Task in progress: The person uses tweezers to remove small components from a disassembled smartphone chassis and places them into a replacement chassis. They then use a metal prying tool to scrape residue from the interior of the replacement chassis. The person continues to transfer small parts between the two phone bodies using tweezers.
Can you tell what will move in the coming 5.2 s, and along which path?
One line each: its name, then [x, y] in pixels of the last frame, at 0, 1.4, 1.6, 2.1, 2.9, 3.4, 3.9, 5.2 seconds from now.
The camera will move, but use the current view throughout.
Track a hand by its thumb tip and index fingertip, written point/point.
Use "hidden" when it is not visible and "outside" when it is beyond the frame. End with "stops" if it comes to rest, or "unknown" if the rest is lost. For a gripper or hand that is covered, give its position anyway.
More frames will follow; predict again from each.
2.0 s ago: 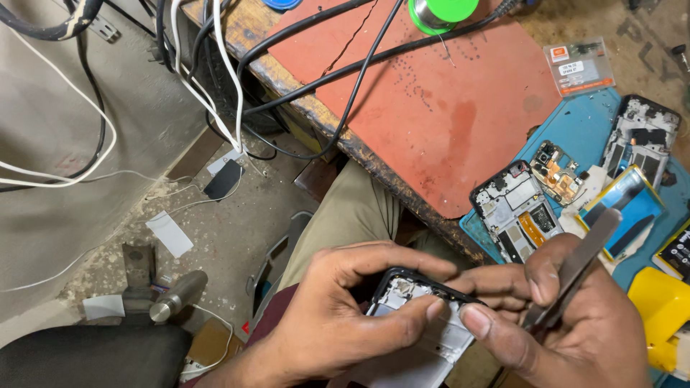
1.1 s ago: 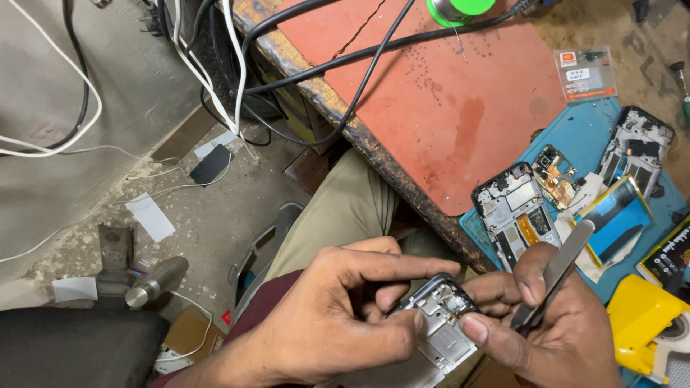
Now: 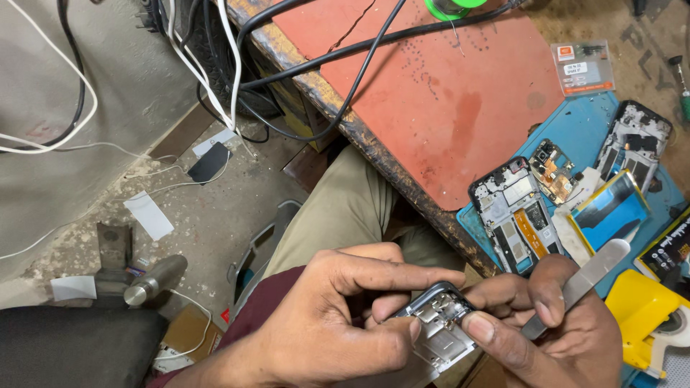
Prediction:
bare silver phone chassis: [434, 336] [397, 355] [393, 359] [386, 366] [376, 364] [371, 358] [408, 236] [435, 145]
phone chassis with orange flex cable: [517, 219] [517, 219] [517, 219] [517, 219] [517, 219] [517, 219] [517, 219] [545, 241]
curved metal tweezers: [577, 287] [543, 297] [541, 297] [538, 292] [530, 291] [514, 281] [669, 258] [625, 335]
left hand: [413, 341]/[453, 283] [412, 333]/[449, 293] [409, 328]/[446, 294] [405, 340]/[443, 292] [405, 335]/[442, 286] [410, 319]/[438, 272] [388, 244]/[396, 197] [429, 197]/[395, 117]
right hand: [482, 321]/[535, 305] [454, 329]/[505, 306] [453, 329]/[503, 310] [450, 329]/[502, 309] [443, 325]/[495, 305] [435, 316]/[488, 304] [557, 233]/[629, 247] [517, 280]/[621, 303]

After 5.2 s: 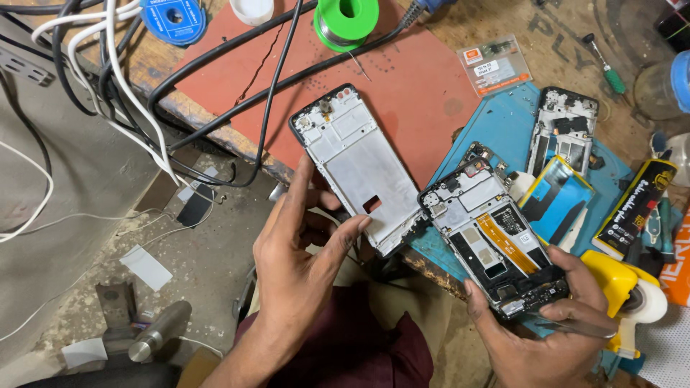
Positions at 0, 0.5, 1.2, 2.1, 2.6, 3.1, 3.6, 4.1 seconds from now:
phone chassis with orange flex cable: [493, 239] [481, 256] [461, 324] [411, 315] [387, 348] [240, 300] [220, 299] [328, 313]
curved metal tweezers: [571, 327] [570, 350] [616, 370] hidden hidden hidden outside hidden
left hand: [359, 222]/[306, 154] [422, 271]/[391, 206] [408, 288]/[413, 245] [313, 317]/[369, 229] [302, 269]/[385, 245] [107, 252]/[174, 212] [89, 271]/[151, 206] [260, 281]/[293, 197]
right hand: [470, 285]/[560, 295] [467, 306]/[558, 309] [588, 354]/[597, 348] [437, 382]/[454, 367] [428, 371]/[444, 363] [506, 387]/[518, 387] [561, 352]/[565, 355] outside

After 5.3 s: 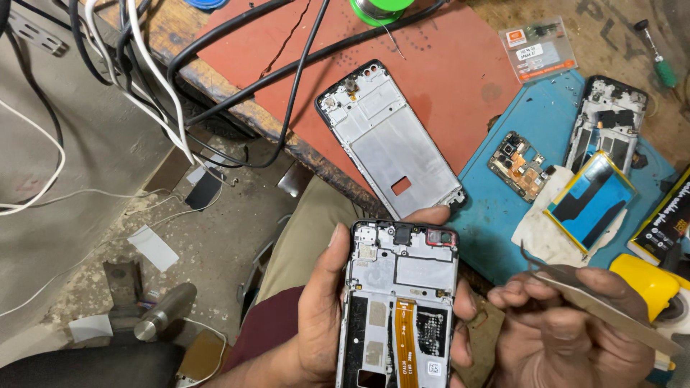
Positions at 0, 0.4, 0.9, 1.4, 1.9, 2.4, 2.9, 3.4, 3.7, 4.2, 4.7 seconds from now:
bare silver phone chassis: [389, 145] [389, 145] [389, 145] [389, 145] [389, 145] [382, 149] [380, 140] [396, 137] [407, 124] [335, 80] [335, 80]
phone chassis with orange flex cable: [399, 318] [412, 327] [413, 328] [399, 315] [418, 284] [493, 229] [478, 224] [498, 225] [509, 221] stops
curved metal tweezers: [604, 307] [589, 323] [581, 313] [546, 332] [505, 343] [555, 295] [551, 284] [574, 290] [578, 291] [589, 281] [593, 277]
left hand: [336, 219]/[446, 208] [343, 238]/[456, 238] [350, 233]/[466, 239] [319, 239]/[417, 201] [321, 261]/[359, 184] [378, 212]/[332, 128] [380, 208]/[324, 117] [412, 206]/[364, 107] [440, 185]/[384, 73] [413, 165]/[344, 61] [345, 109]/outside
right hand: [594, 324]/[587, 282] [554, 321]/[553, 276] [579, 327]/[578, 295] [537, 332]/[540, 304] [410, 341]/[494, 313] [479, 289]/[577, 256] [460, 284]/[557, 251] [487, 289]/[581, 258] [498, 285]/[592, 258] [519, 287]/[585, 247] [535, 291]/[582, 239]

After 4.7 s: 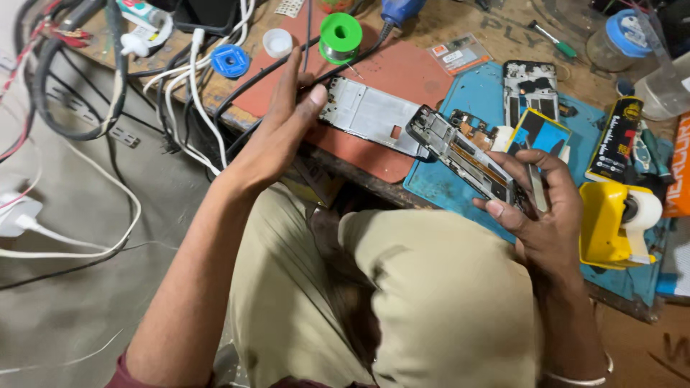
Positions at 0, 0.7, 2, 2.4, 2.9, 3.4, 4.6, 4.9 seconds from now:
phone chassis with orange flex cable: [466, 160] [420, 116] [395, 111] [381, 129] stops
curved metal tweezers: [536, 183] [492, 98] [456, 85] [452, 111] [439, 113] [439, 114] [497, 85] [469, 87]
left hand: [322, 99]/[295, 48] [372, 151]/[295, 64] [335, 140]/[307, 123] [324, 142]/[300, 150] [324, 142]/[307, 146] [333, 138]/[314, 148] [342, 151]/[310, 135] [340, 152]/[311, 137]
right hand: [498, 206]/[521, 160] [455, 158]/[476, 86] [416, 154]/[438, 74] [413, 168]/[435, 96] [410, 172]/[425, 99] [407, 169]/[427, 98] [527, 71]/[498, 84] [466, 90]/[458, 79]

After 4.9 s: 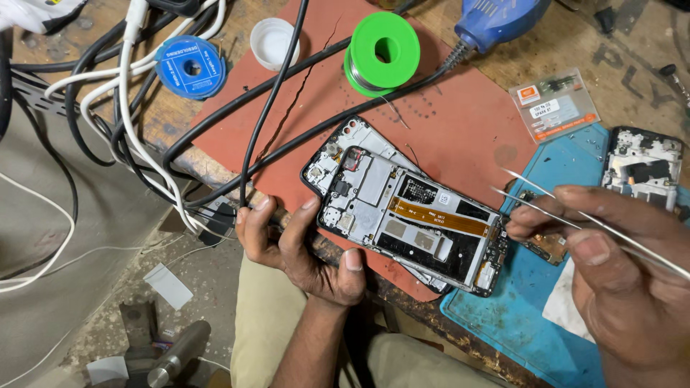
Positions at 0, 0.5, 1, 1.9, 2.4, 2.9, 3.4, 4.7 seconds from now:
phone chassis with orange flex cable: [413, 219] [412, 220] [451, 235] [467, 313] [450, 263] [369, 242] [366, 257] [373, 317]
curved metal tweezers: [593, 226] [500, 237] [583, 258] outside [668, 231] [572, 276] [548, 326] [536, 291]
left hand: [353, 252]/[311, 205] [351, 248]/[300, 210] [365, 327]/[274, 237] [421, 261]/[495, 267] [281, 213]/[444, 236] [271, 241]/[400, 183] [258, 257]/[366, 177] [364, 380]/[345, 252]
right hand: [590, 237]/[572, 196] [452, 304]/[482, 220] [507, 328]/[564, 221] [654, 279]/[681, 219] [600, 245]/[668, 209] [534, 314]/[570, 253] [508, 317]/[512, 285] [510, 298]/[508, 277]

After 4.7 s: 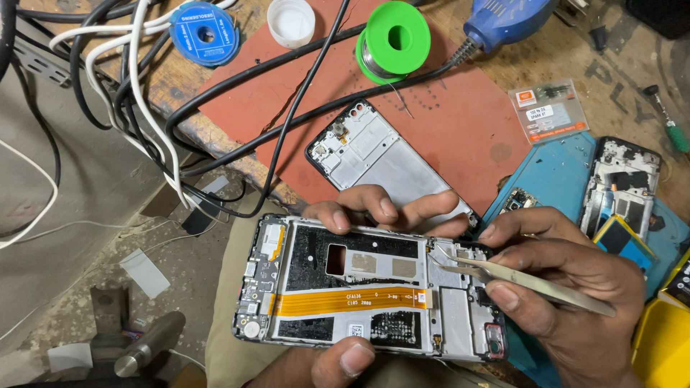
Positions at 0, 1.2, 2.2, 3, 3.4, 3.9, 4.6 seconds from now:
phone chassis with orange flex cable: [370, 288] [362, 283] [347, 283] [357, 284] [359, 275] [357, 270] [359, 278]
curved metal tweezers: [523, 280] [524, 284] [556, 297] [554, 289] [580, 231] [557, 312] [551, 301]
left hand: [363, 338]/[347, 222] [360, 326]/[345, 216] [331, 333]/[320, 193] [352, 323]/[331, 196] [312, 303]/[350, 178] [239, 225]/[381, 165] [237, 276]/[356, 182]
right hand: [498, 286]/[497, 267] [497, 289]/[495, 266] [535, 313]/[543, 267] [551, 309]/[555, 276] [622, 254]/[595, 225] [524, 297]/[543, 270] [530, 314]/[534, 276]

